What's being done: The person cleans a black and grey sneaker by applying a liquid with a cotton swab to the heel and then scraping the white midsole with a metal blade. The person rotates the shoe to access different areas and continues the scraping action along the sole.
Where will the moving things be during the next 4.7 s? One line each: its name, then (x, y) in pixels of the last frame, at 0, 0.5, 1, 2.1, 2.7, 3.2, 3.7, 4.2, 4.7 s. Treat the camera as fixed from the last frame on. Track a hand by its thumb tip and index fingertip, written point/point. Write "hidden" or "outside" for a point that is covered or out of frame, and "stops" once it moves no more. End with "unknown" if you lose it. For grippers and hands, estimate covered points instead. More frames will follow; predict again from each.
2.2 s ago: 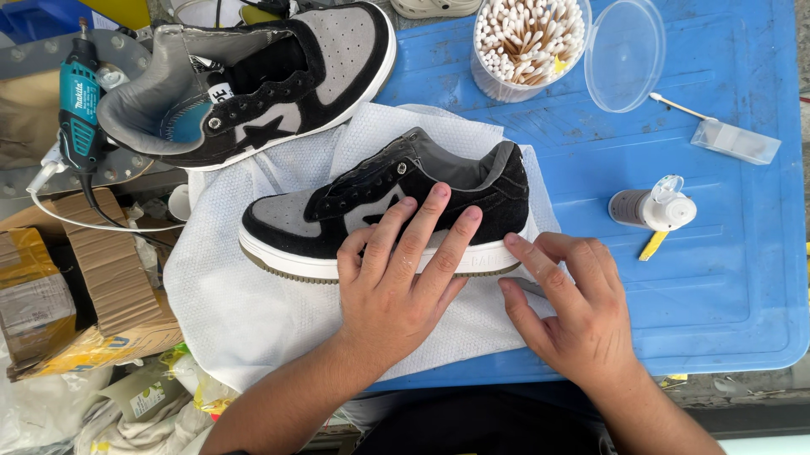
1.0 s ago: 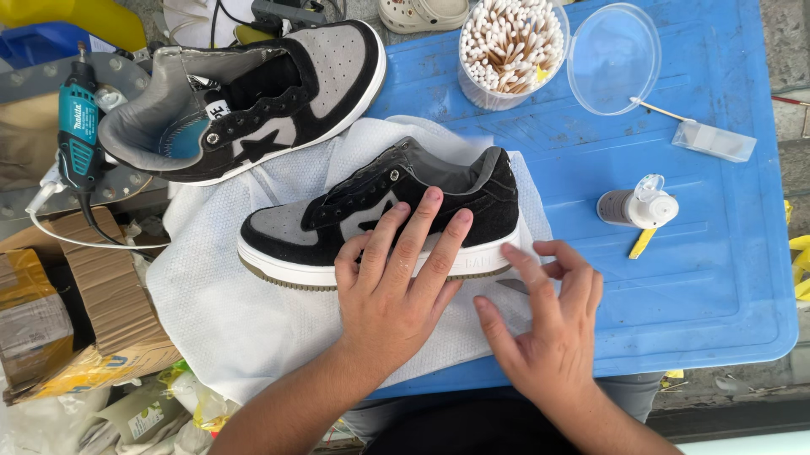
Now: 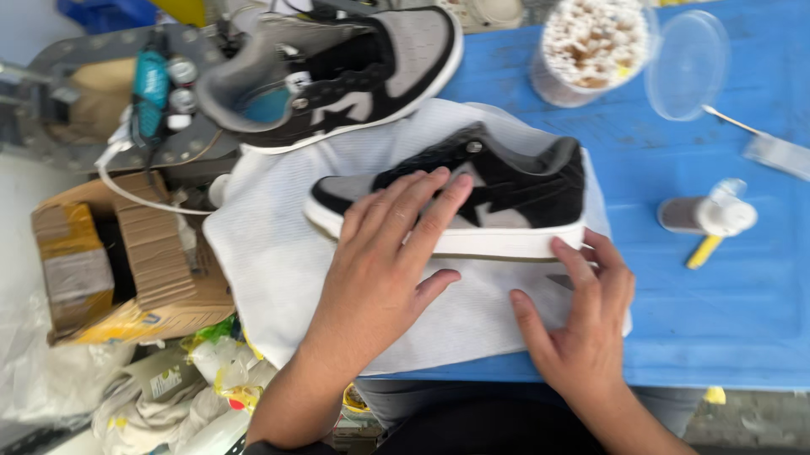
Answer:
black and grey sneaker: (456, 202) (449, 215) (446, 219) (436, 214) (436, 213) (427, 247) (402, 280) (387, 306) (338, 277)
left hand: (452, 280)/(456, 184) (360, 266)/(326, 197) (355, 280)/(290, 181) (348, 264)/(276, 197) (323, 253)/(272, 200) (360, 309)/(269, 221) (407, 279)/(398, 234) (388, 289)/(453, 258) (355, 336)/(376, 331)
right hand: (513, 295)/(558, 244) (514, 292)/(556, 243) (519, 293)/(565, 255) (519, 290)/(554, 241) (525, 294)/(556, 251) (539, 312)/(581, 248) (565, 280)/(559, 246) (512, 251)/(518, 216) (494, 266)/(517, 222)

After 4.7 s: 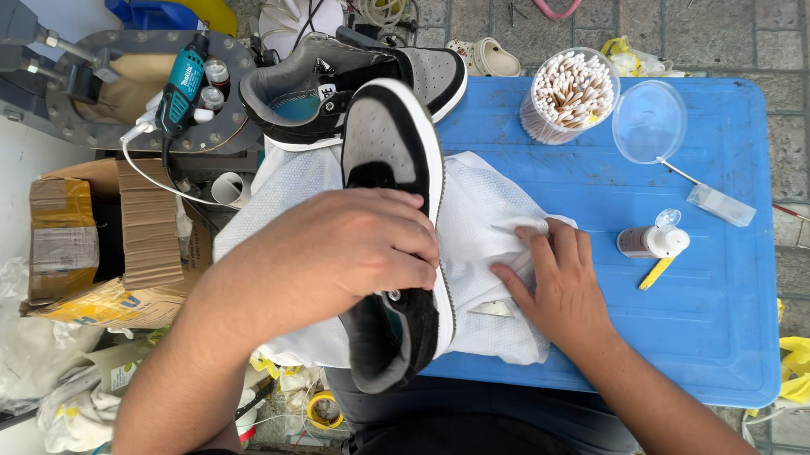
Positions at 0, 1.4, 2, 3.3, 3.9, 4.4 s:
black and grey sneaker: (392, 234) (416, 248) (401, 236) (395, 228) (420, 217) (468, 212)
small metal blade: (492, 308) (492, 308) (492, 308) (492, 308) (465, 322) (524, 293)
left hand: (399, 285)/(418, 283) (383, 284)/(358, 272) (349, 246)/(350, 232) (350, 234)/(348, 237) (374, 213)/(365, 228) (428, 194)/(405, 203)
right hand: (498, 272)/(522, 233) (537, 248)/(551, 228) (513, 257)/(525, 236) (496, 279)/(503, 275) (519, 327)/(516, 303) (558, 308)/(551, 289)

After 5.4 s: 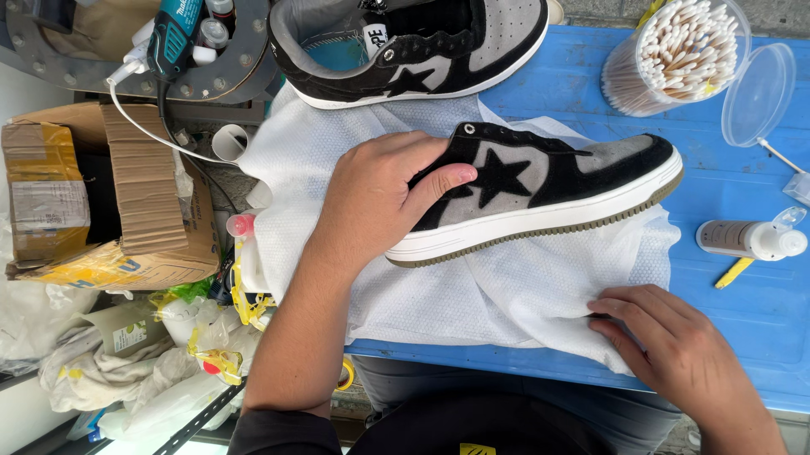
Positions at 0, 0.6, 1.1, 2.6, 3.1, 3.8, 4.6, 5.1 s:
black and grey sneaker: (525, 190) (527, 194) (518, 189) (508, 175) stops
small metal blade: (597, 315) (600, 321) (608, 327) (437, 223) (438, 222) (438, 224) (436, 224) (425, 227)
left hand: (476, 178)/(451, 168) (473, 177)/(457, 165) (461, 177)/(444, 165) (453, 186)/(457, 135) stops
right hand: (599, 327)/(606, 312) (594, 337)/(595, 316) (630, 342)/(635, 325) (475, 222)/(448, 210) (472, 221)/(448, 212) (471, 224)/(447, 212) (472, 227)/(446, 214) (462, 228)/(438, 218)

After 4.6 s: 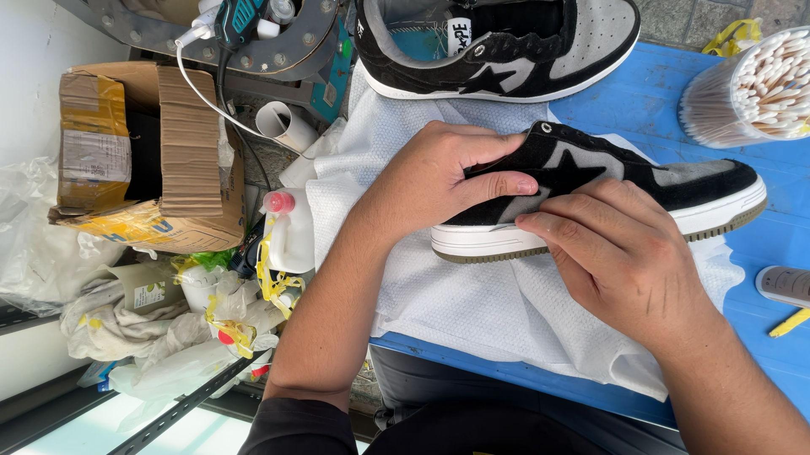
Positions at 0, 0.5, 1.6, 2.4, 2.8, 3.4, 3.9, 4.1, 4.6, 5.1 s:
black and grey sneaker: (592, 187) (592, 187) (584, 198) (602, 236) (620, 254) (621, 251) stops
small metal blade: (510, 226) (499, 227) (496, 242) (557, 291) (567, 306) (565, 304) (567, 304) (565, 304) stops
left hand: (532, 190)/(544, 145) (533, 190)/(546, 144) (498, 203)/(520, 160) (526, 311)/(517, 231) (537, 318)/(522, 250) stops
right hand: (544, 235)/(523, 217) (533, 234)/(514, 220) (518, 249)/(511, 232) (582, 294)/(585, 282) (600, 310)/(599, 298) (592, 308)/(592, 296) (591, 307)/(594, 299) (590, 308)/(593, 299) (586, 307)/(591, 299) (584, 305)/(583, 302)

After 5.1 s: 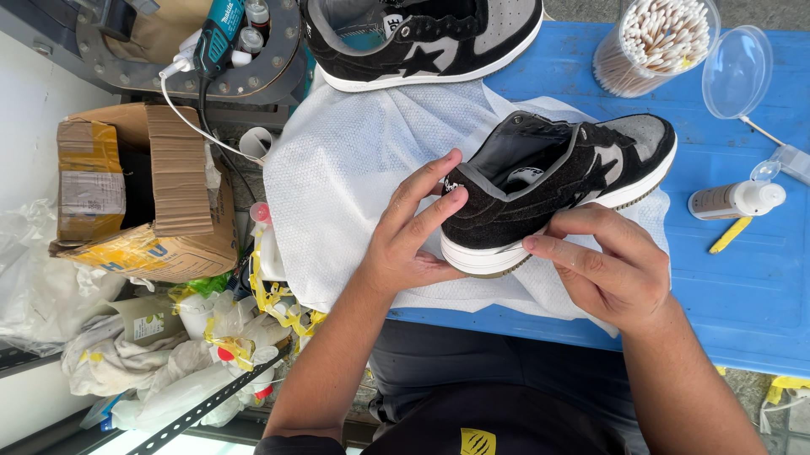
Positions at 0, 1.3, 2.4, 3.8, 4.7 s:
black and grey sneaker: (557, 186) (553, 180) (527, 156) (535, 165) (530, 157)
small metal blade: (514, 248) (529, 238) (515, 250) (498, 268) (494, 274)
left hand: (498, 267)/(467, 195) (493, 262)/(451, 180) (450, 241)/(438, 149) (445, 219)/(447, 163) (465, 206)/(437, 146)
right hand: (536, 244)/(530, 238) (550, 236)/(552, 228) (529, 248)/(525, 234) (516, 267)/(509, 259) (504, 280)/(504, 269)

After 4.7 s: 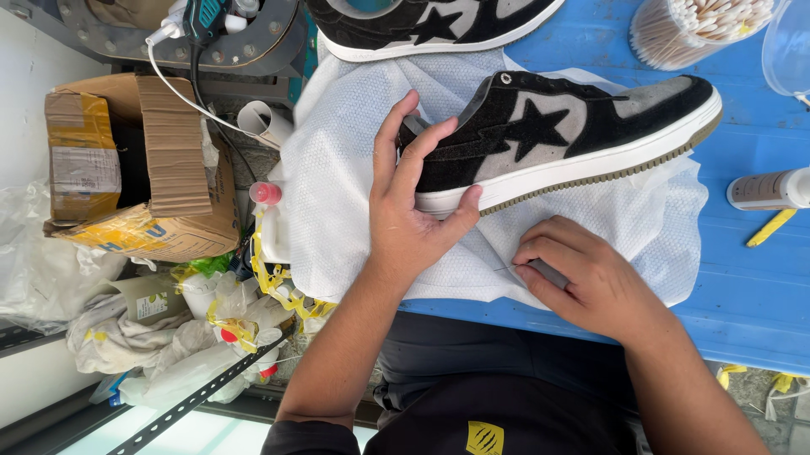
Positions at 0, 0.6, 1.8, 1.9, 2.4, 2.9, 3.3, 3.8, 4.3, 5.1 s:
small metal blade: (509, 267) (499, 188) (493, 188) (492, 188) (493, 187) (492, 187) (488, 190) (549, 219) (549, 201) (525, 177)
left hand: (480, 194)/(453, 128) (501, 232)/(453, 118) (495, 228)/(454, 120) (495, 227)/(454, 121) (495, 225)/(455, 120) (495, 225)/(455, 119) (494, 224)/(455, 120) (495, 223)/(451, 117) (494, 221)/(457, 121) (492, 227)/(457, 128)
right hand: (519, 273)/(520, 263) (517, 193)/(517, 180) (512, 187)/(507, 181) (512, 187)/(507, 182) (513, 188)/(507, 182) (511, 188)/(506, 182) (509, 190)/(503, 185) (562, 224)/(572, 216) (577, 206)/(576, 192) (551, 179)/(543, 167)

